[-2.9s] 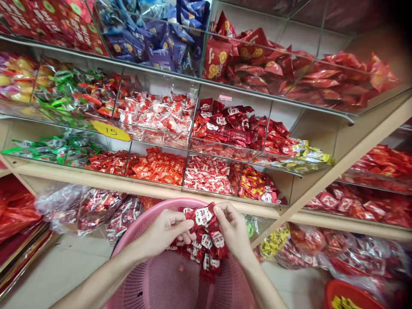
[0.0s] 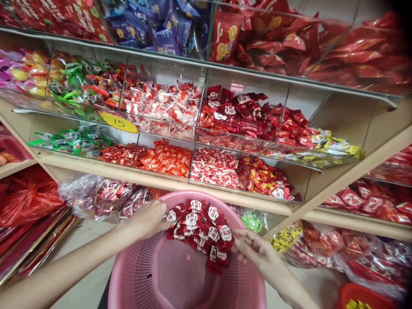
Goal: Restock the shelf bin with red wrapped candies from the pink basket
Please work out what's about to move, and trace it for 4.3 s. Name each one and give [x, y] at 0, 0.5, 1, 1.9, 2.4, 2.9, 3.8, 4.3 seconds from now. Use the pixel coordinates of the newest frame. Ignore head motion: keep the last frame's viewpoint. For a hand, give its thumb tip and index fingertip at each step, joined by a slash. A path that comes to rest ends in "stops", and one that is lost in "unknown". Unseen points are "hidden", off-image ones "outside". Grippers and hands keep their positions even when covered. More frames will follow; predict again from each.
dark red candy packet with white label: hidden hidden hidden hidden [250, 120] [249, 129] [199, 207] [191, 241]
left hand: [172, 223]/[167, 222] [149, 263]/[166, 240] [157, 242]/[170, 237] unknown
right hand: [237, 241]/[230, 235] [216, 248]/[210, 241] [219, 247]/[214, 241] [252, 133]/[246, 128] [255, 131]/[246, 116] [243, 148]/[244, 131] [208, 201]/[202, 203] [188, 231]/[184, 228]

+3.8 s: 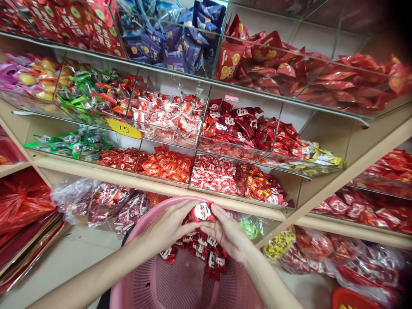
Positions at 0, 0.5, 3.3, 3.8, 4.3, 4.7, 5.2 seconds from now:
dark red candy packet with white label: [202, 212] [195, 245] hidden hidden hidden hidden hidden
dark red candy packet with white label: hidden hidden [238, 128] [243, 122] [250, 121] [191, 195] [183, 217]
left hand: [201, 224]/[206, 201] [177, 239]/[206, 220] [161, 238]/[152, 242] [160, 240]/[158, 240] unknown
right hand: [211, 205]/[204, 208] [192, 235]/[188, 232] [238, 136]/[234, 134] [249, 118]/[247, 121] [261, 120]/[265, 122] [201, 192]/[206, 197] [190, 220]/[195, 223]

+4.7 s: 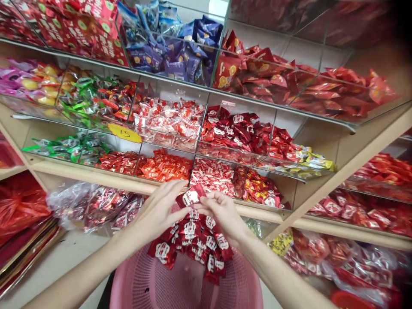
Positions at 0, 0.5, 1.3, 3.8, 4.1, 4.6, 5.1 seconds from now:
dark red candy packet with white label: [191, 197] [182, 220] hidden hidden hidden hidden hidden
dark red candy packet with white label: hidden hidden hidden [231, 136] [204, 184] [193, 223] [197, 245]
left hand: [189, 206]/[189, 184] [179, 228]/[189, 210] [154, 241]/[168, 234] unknown
right hand: [201, 195]/[205, 200] [190, 223]/[194, 226] [169, 254]/[172, 256] [236, 134]/[239, 135] [210, 182]/[215, 184] [199, 216]/[203, 221] [210, 231]/[212, 232]

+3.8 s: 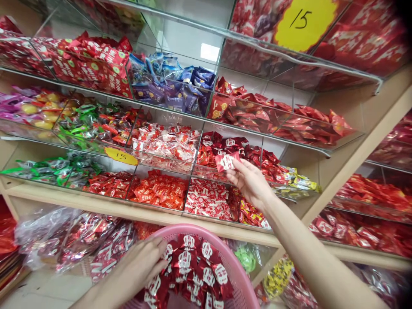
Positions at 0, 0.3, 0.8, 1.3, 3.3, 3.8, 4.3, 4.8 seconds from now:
dark red candy packet with white label: [227, 162] [202, 210] [191, 255] [194, 282] hidden hidden hidden hidden
dark red candy packet with white label: hidden hidden hidden hidden [235, 149] [235, 148] [227, 191] [203, 258]
right hand: [231, 160]/[234, 161] [209, 208]/[213, 210] [197, 247]/[201, 252] [208, 263]/[210, 265] [236, 151]/[237, 152] [236, 152]/[236, 150] [226, 191]/[227, 179] [206, 254]/[205, 235]

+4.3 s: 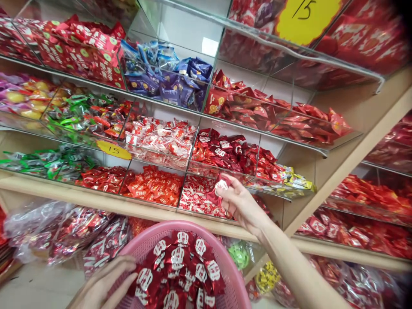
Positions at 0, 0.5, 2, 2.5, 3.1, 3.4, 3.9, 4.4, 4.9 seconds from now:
dark red candy packet with white label: [220, 189] [194, 255] [171, 297] hidden hidden hidden hidden hidden hidden
dark red candy packet with white label: hidden hidden hidden hidden hidden hidden [246, 161] [212, 225] [209, 256]
right hand: [219, 189]/[222, 176] [196, 251]/[198, 232] outside/[175, 290] [178, 285]/[181, 277] [229, 166]/[229, 152] [221, 164]/[228, 155] [237, 153]/[239, 156] [219, 215]/[209, 221] [222, 242]/[211, 262]

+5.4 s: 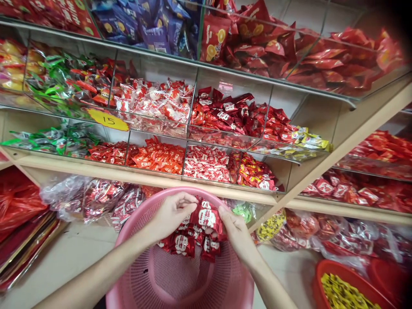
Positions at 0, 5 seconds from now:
left hand: [198, 207]/[199, 203] [220, 144]/[218, 145]

